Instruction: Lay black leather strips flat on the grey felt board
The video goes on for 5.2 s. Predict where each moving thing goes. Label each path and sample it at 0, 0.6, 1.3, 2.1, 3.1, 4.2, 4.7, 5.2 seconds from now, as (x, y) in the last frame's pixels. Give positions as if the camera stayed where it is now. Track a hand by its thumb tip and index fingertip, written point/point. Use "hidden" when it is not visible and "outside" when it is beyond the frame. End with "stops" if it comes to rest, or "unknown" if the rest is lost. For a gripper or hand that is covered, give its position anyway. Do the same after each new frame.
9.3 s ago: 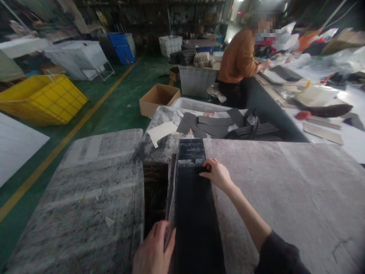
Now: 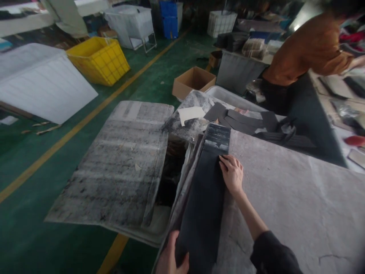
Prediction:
black leather strip: (204, 213) (202, 218) (208, 228) (202, 221) (203, 209) (207, 207) (208, 204) (207, 202)
left hand: (183, 252)/(180, 234) outside/(171, 265) (185, 232)/(185, 226) (184, 218)/(184, 217) (194, 211)/(191, 201) (193, 203)/(188, 195) (192, 208)/(189, 198) (195, 209)/(190, 199)
right hand: (221, 164)/(220, 158) (223, 166)/(221, 160) (232, 204)/(230, 194) (217, 193)/(223, 200) (217, 193)/(220, 196) (224, 189)/(224, 195) (224, 189)/(225, 195) (236, 167)/(235, 164)

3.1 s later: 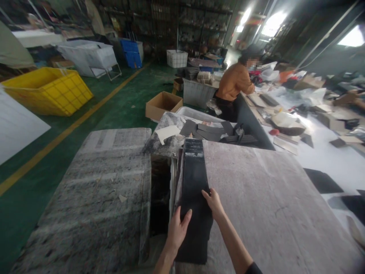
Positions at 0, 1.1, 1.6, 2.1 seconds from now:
right hand: (202, 190)/(205, 192) (207, 186)/(208, 191) (207, 186)/(209, 190) (211, 167)/(210, 165)

